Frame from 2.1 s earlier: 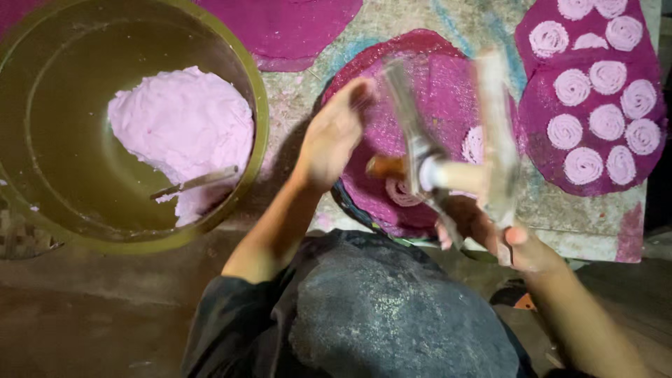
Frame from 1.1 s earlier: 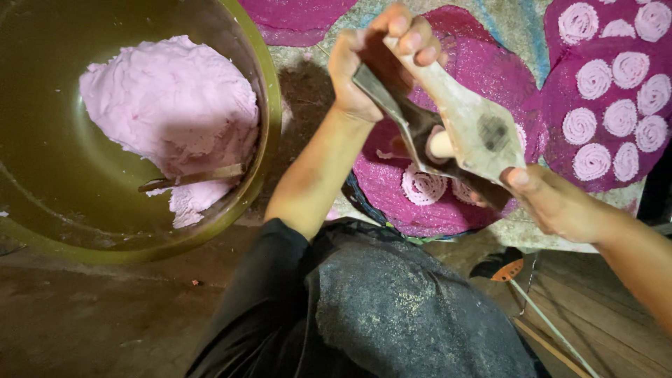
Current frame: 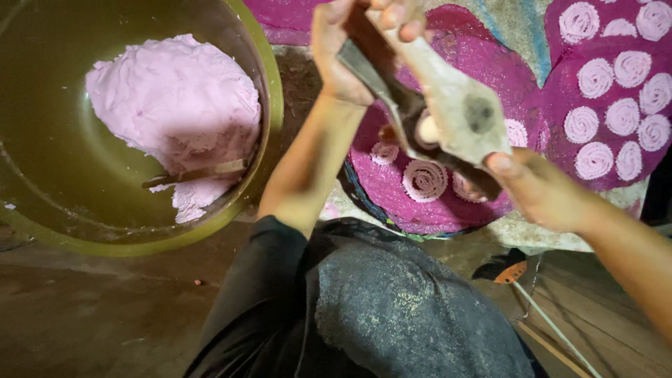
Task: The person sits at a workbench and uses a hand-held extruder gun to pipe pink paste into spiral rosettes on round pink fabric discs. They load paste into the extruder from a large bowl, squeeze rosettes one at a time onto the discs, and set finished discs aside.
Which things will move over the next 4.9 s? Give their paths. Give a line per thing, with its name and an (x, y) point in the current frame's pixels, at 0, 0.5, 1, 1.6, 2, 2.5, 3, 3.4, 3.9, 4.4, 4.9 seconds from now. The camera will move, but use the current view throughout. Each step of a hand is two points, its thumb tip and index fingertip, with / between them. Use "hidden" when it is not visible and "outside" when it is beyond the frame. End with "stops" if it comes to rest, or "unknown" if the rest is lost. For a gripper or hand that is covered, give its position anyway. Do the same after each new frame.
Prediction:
hand-held dough extruder press: (446, 121) (468, 123) (463, 138) (465, 105) (472, 96) (490, 117) (440, 78) (438, 67) (443, 52) (446, 46) (459, 44)
left hand: (340, 0)/(375, 11) outside/(402, 16) (366, 29)/(396, 35) (401, 100)/(419, 82) (373, 104)/(376, 85) (345, 116)/(360, 107) outside outside outside outside outside
right hand: (498, 161)/(470, 187) (514, 153)/(483, 166) (514, 171)/(496, 207) (510, 148)/(479, 160) (515, 142)/(476, 142) (540, 174)/(480, 154) (487, 104)/(472, 142) (481, 90)/(474, 127) (486, 79)/(488, 125) (486, 72)/(482, 120) (504, 66)/(498, 113)

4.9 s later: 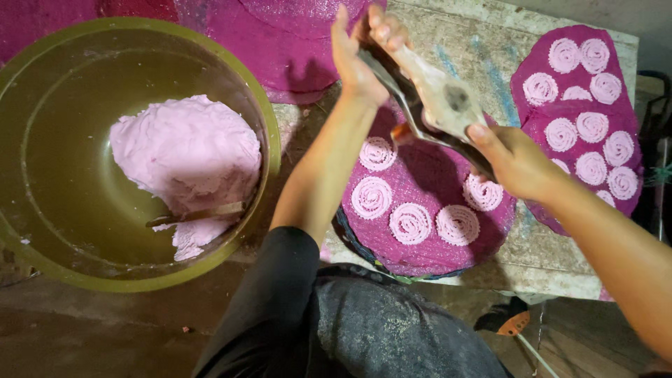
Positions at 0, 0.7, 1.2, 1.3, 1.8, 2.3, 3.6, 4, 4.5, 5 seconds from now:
hand-held dough extruder press: (436, 109) (448, 119) (460, 126) (462, 123) (481, 134) (491, 147) (517, 171) (469, 165) (456, 159) (476, 143)
left hand: (340, 5)/(373, 27) (369, 16)/(403, 24) (410, 146)/(415, 125) (410, 143)/(412, 117) (397, 132)/(397, 117) (387, 131)/(391, 113) (369, 127)/(380, 120) (405, 51)/(445, 73) (391, 72)/(404, 99) (403, 50)/(422, 76)
right hand: (474, 127)/(476, 165) (486, 142)/(476, 180) (490, 153)/(474, 185) (488, 148)/(472, 179) (512, 166)/(471, 178) (520, 183)/(482, 168) (567, 214)/(507, 199) (509, 185)/(478, 210) (488, 178)/(486, 194) (517, 166)/(506, 174)

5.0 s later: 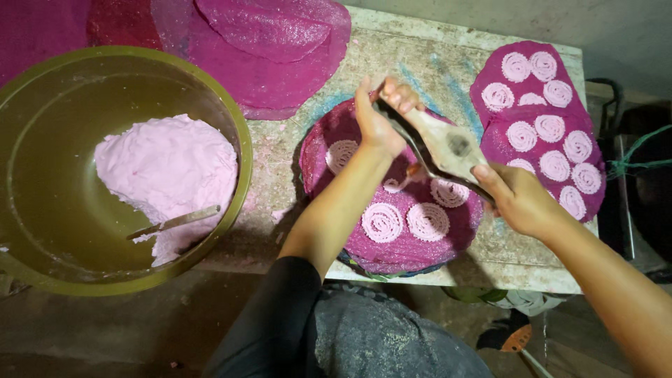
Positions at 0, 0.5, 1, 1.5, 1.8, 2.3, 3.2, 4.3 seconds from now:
hand-held dough extruder press: (441, 151) (443, 146) (446, 148) (443, 141) (470, 127) (515, 154) (225, 315) (174, 176)
pink dough rosette: (393, 186) (393, 186) (393, 186) (393, 186) (394, 177) (344, 134) hidden hidden
left hand: (367, 74)/(386, 95) (368, 70)/(387, 90) (376, 74)/(391, 92) (373, 94)/(403, 129) (398, 172)/(400, 143) (342, 132)/(350, 112) (229, 273)/(237, 265) (189, 194)/(180, 180)
right hand: (479, 168)/(474, 179) (481, 162)/(477, 181) (484, 164)/(485, 188) (477, 160)/(478, 189) (491, 151)/(480, 177) (533, 201)/(498, 190) (257, 316)/(282, 281) (247, 183)/(253, 156)

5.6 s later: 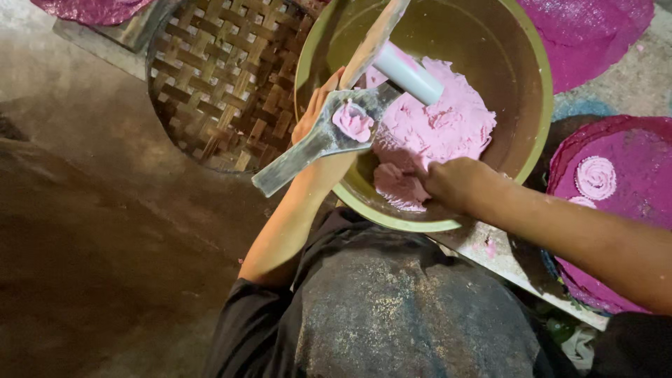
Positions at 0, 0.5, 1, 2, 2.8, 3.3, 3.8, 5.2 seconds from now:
hand-held dough extruder press: (355, 105) (382, 112) (391, 106) (363, 35) (455, 90) (432, 159) (449, 114) (636, 210)
long flat spatula: (422, 176) (473, 162) (449, 143) (424, 119) stops
left hand: (363, 124)/(352, 83) (387, 120)/(383, 76) (391, 127)/(392, 106) (371, 58)/(368, 21) (412, 139)/(417, 140) (395, 161)/(406, 137) (437, 146)/(442, 128) (611, 107)/(622, 117)
right hand: (432, 194)/(425, 172) (518, 180)/(493, 167) (480, 163)/(463, 141) (431, 141)/(425, 117) (552, 66)/(545, 18) (462, 188)/(498, 156) (503, 153)/(463, 147) (662, 245)/(616, 271)

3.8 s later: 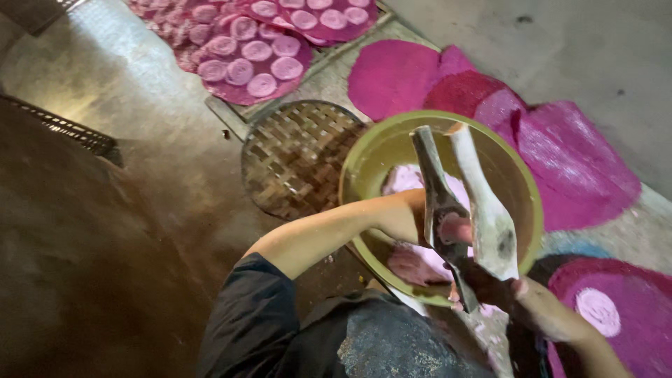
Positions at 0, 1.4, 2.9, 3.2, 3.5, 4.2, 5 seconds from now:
hand-held dough extruder press: (470, 229) (657, 371) outside outside outside outside outside
left hand: (456, 245)/(462, 235) (615, 260)/(626, 270) (645, 258)/(660, 276) (665, 232)/outside (640, 258)/(654, 277) (640, 367)/outside (588, 322)/(593, 327)
right hand: (517, 275)/(483, 266) outside outside outside outside outside outside

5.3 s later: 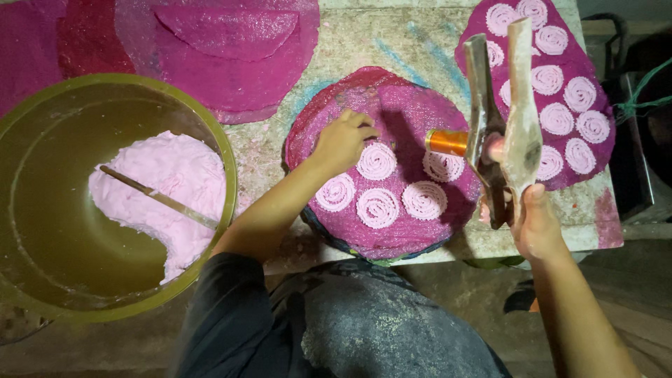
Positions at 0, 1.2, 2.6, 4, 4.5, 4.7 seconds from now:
hand-held dough extruder press: (498, 147) (428, 143) (362, 140) (389, 136) (410, 145) (411, 125)
left hand: (361, 141)/(376, 135) (320, 162)/(288, 127) (259, 69)/(289, 89) (306, 74)/(326, 90) (356, 154)/(371, 136) (373, 155)/(374, 133)
right hand: (540, 185)/(494, 170) (472, 166)/(441, 174) (402, 152)/(414, 182) (424, 147)/(432, 167) (451, 162)/(454, 189) (448, 145)/(444, 167)

